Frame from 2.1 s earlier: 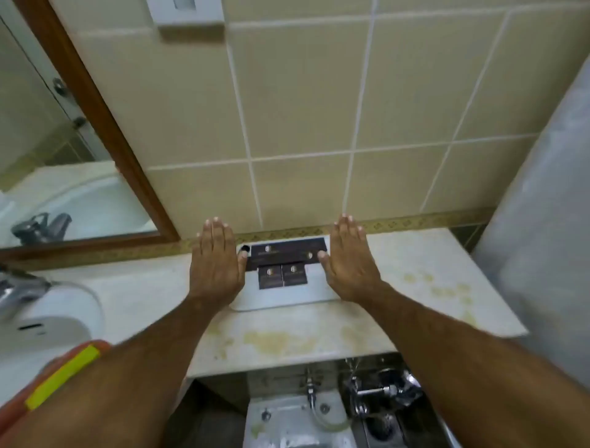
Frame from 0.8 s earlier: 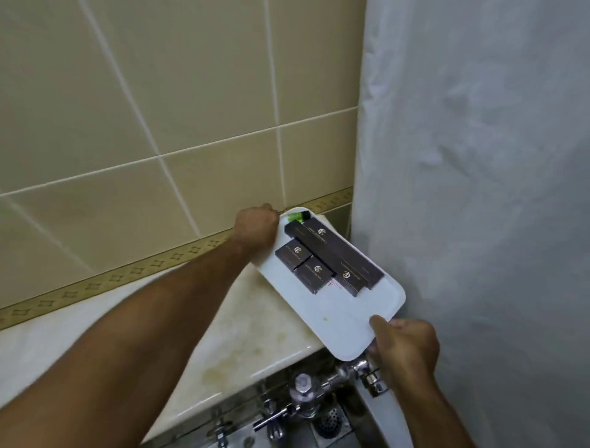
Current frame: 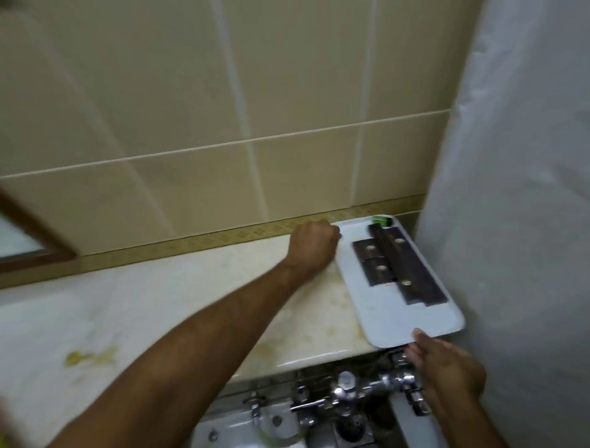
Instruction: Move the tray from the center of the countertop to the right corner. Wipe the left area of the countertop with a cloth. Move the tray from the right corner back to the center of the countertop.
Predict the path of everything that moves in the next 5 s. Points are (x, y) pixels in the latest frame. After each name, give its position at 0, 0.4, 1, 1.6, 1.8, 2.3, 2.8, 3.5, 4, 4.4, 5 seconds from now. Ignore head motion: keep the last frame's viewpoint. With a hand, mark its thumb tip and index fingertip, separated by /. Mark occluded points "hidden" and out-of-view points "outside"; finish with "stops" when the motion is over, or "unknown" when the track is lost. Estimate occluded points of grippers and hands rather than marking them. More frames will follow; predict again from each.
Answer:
yellow cloth: hidden outside outside (109, 377) (124, 378) (161, 345) (295, 274) (331, 306) (215, 339) (85, 376) (57, 374)
left hand: (332, 235)/(326, 238) outside outside (44, 339)/(47, 331) (5, 364)/(5, 341) (70, 330)/(58, 308) (123, 329)/(112, 302) (122, 328)/(113, 307) outside outside (258, 271)/(240, 257)
right hand: (418, 333)/(416, 342) (111, 393)/(115, 426) outside/(0, 396) (81, 382)/(109, 370) (27, 387)/(48, 349) (92, 343)/(108, 313) (259, 265)/(266, 246) (299, 295)/(317, 267) (177, 326)/(208, 299) (34, 377)/(49, 341) (351, 320)/(354, 330)

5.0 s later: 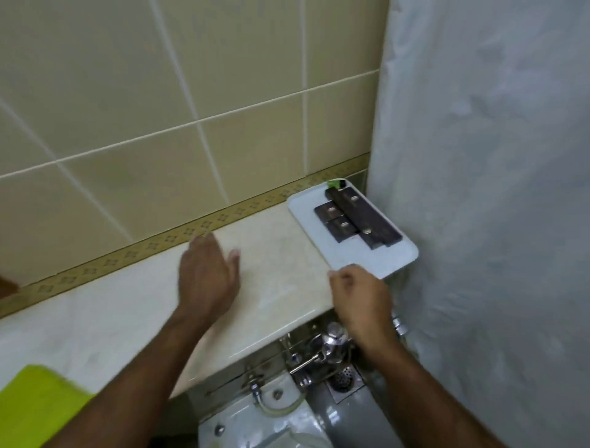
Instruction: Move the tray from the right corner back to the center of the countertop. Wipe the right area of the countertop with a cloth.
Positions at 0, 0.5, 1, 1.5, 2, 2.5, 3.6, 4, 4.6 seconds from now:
white tray with toiletries: (351, 229) (353, 236) (275, 249) (184, 279) (178, 282) stops
yellow cloth: (39, 406) (39, 406) (39, 406) (39, 406) (56, 437) (87, 383) (301, 268) (317, 226) (349, 275)
left hand: (233, 251)/(210, 244) (290, 210)/(285, 211) (202, 275)/(199, 293) (116, 340)/(105, 356) (11, 400)/(6, 392) (56, 377)/(61, 361) (256, 259)/(241, 240) (255, 257)/(242, 237) (254, 254)/(236, 232)
right hand: (330, 272)/(334, 280) (384, 275)/(382, 281) (349, 248)/(352, 255) (247, 247)/(247, 246) (151, 340)/(164, 325) (104, 437)/(112, 375) (276, 264)/(278, 240) (294, 225)/(290, 206) (332, 271)/(340, 248)

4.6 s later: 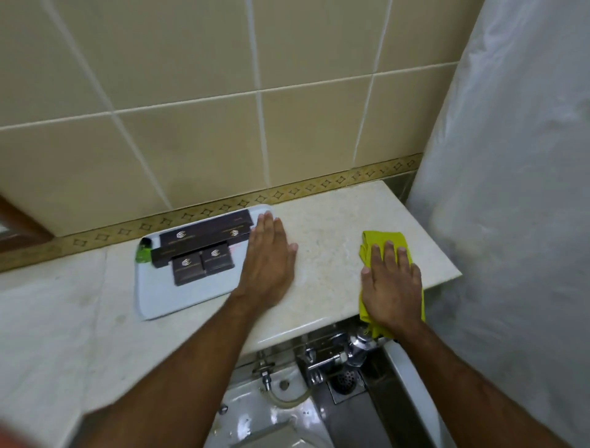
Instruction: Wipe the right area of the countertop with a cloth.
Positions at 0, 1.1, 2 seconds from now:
yellow cloth: (390, 280) (52, 379) outside
left hand: (292, 242)/(274, 216) outside outside
right hand: (368, 272)/(378, 249) outside/(16, 354) outside

